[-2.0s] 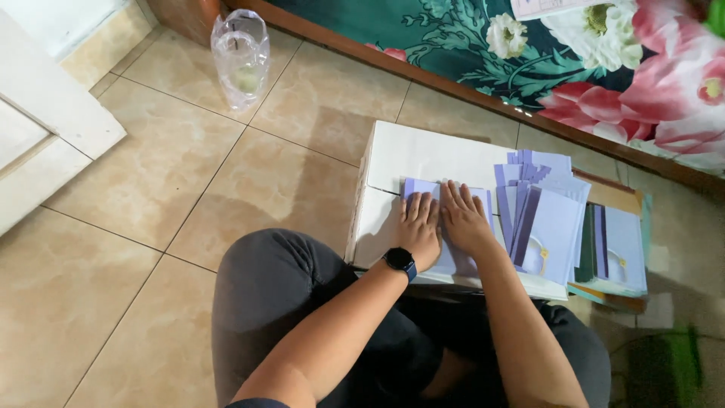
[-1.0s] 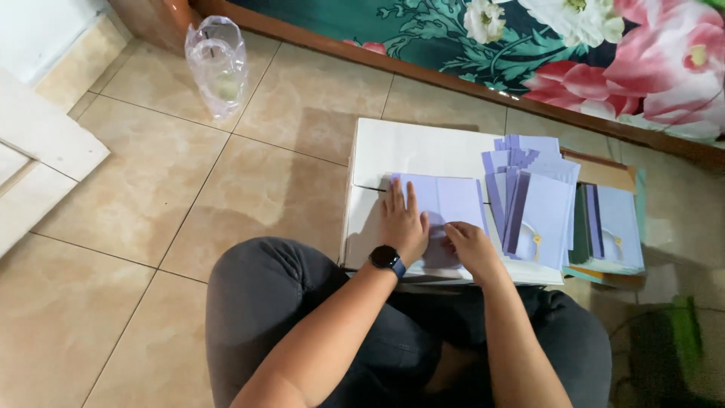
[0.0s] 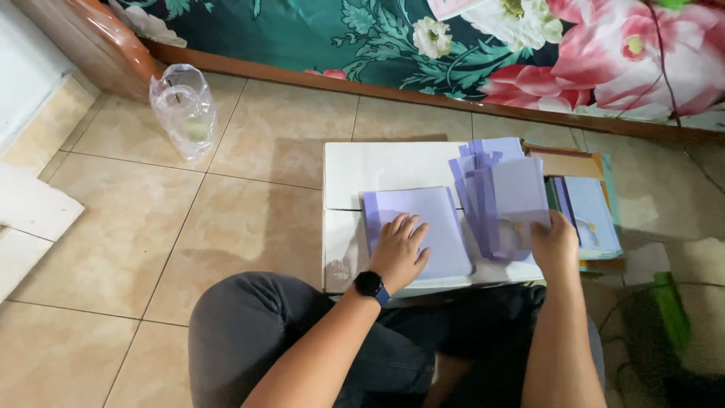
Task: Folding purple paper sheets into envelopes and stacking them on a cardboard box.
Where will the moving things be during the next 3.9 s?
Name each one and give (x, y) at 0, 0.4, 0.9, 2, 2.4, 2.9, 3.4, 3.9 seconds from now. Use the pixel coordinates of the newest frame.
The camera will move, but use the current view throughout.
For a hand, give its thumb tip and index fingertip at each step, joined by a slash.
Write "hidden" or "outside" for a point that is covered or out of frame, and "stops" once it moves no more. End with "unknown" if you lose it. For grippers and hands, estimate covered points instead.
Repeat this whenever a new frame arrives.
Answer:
purple paper envelope sheet: (519, 207) (507, 217) stops
left hand: (428, 248)/(427, 227) (430, 254)/(423, 225) (428, 256)/(419, 225) (426, 253)/(417, 225) (423, 243)/(423, 241) (427, 224)/(421, 230) (415, 231)/(410, 213) (400, 229)/(385, 197)
right hand: (534, 226)/(542, 217) (462, 242)/(476, 234) (454, 242)/(471, 228) (469, 235)/(471, 239) (444, 233)/(442, 236) (424, 243)/(433, 231) (448, 237)/(450, 220) (417, 266)/(416, 238)

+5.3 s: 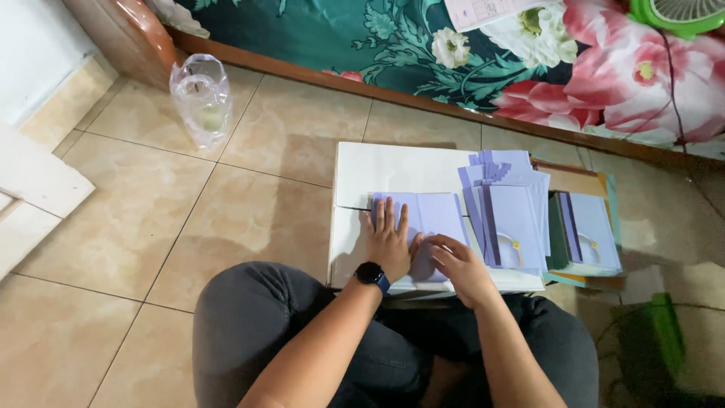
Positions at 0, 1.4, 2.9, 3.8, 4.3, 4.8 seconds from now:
purple paper envelope sheet: (431, 236) (523, 218) (521, 230) stops
left hand: (421, 236)/(404, 206) (435, 244)/(436, 234) (435, 261)/(425, 230) (433, 238)/(429, 235) (396, 229)/(389, 215) (410, 236)/(408, 200)
right hand: (432, 248)/(428, 238) (548, 230)/(551, 226) (470, 245)/(476, 229) (454, 239)/(454, 237) (424, 266)/(417, 258) (420, 264)/(419, 245)

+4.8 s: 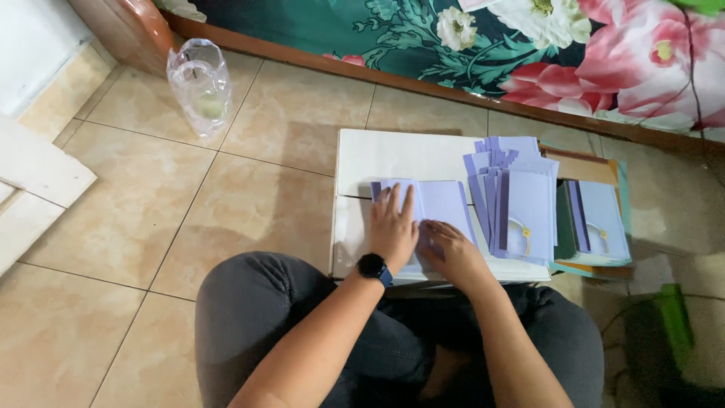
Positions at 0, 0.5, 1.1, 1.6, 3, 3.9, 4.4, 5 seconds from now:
purple paper envelope sheet: (428, 224) (430, 226) (439, 226) (434, 225) (434, 224) (436, 222) (457, 205) (510, 219)
left hand: (414, 221)/(411, 185) (419, 229)/(413, 198) (411, 223)/(408, 195) (411, 223)/(411, 195) (408, 221)/(405, 195) (390, 208)/(370, 174) (446, 222)/(417, 182) (448, 242)/(438, 216)
right hand: (423, 250)/(422, 230) (421, 214)/(412, 188) (430, 249)/(419, 223) (416, 209)/(412, 183) (425, 261)/(438, 258) (413, 259)/(425, 251) (482, 222)/(490, 216) (467, 236)/(482, 236)

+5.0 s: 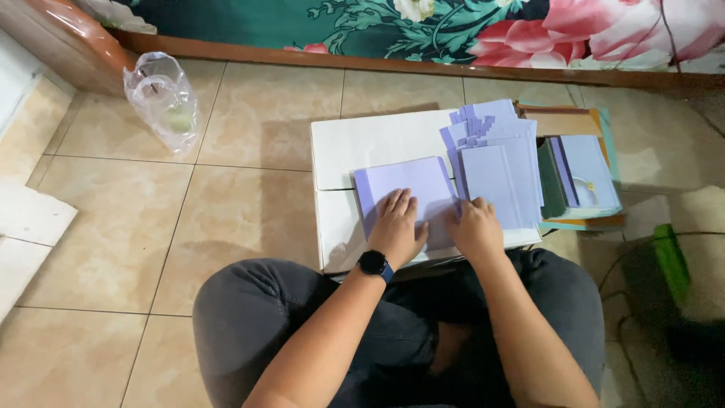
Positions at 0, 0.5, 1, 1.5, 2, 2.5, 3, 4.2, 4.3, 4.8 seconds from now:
purple paper envelope sheet: (410, 206) (406, 207) (406, 207) (407, 207) (407, 207) (411, 207) (417, 210) (421, 187) (467, 168) (498, 177)
left hand: (426, 225)/(414, 200) (421, 228)/(410, 203) (419, 226)/(408, 206) (405, 205)/(408, 200) (396, 210)/(391, 186) (390, 210)/(386, 183) (385, 211)/(386, 190) (444, 247)/(444, 213) (438, 233)/(433, 193) (421, 236)/(412, 204)
right hand: (447, 215)/(462, 213) (451, 212)/(452, 201) (452, 211)/(454, 200) (416, 220)/(412, 213) (409, 226)/(397, 205) (408, 240)/(404, 209) (411, 227)/(426, 227) (448, 206)/(445, 199) (486, 191)/(492, 182) (458, 206)/(471, 205)

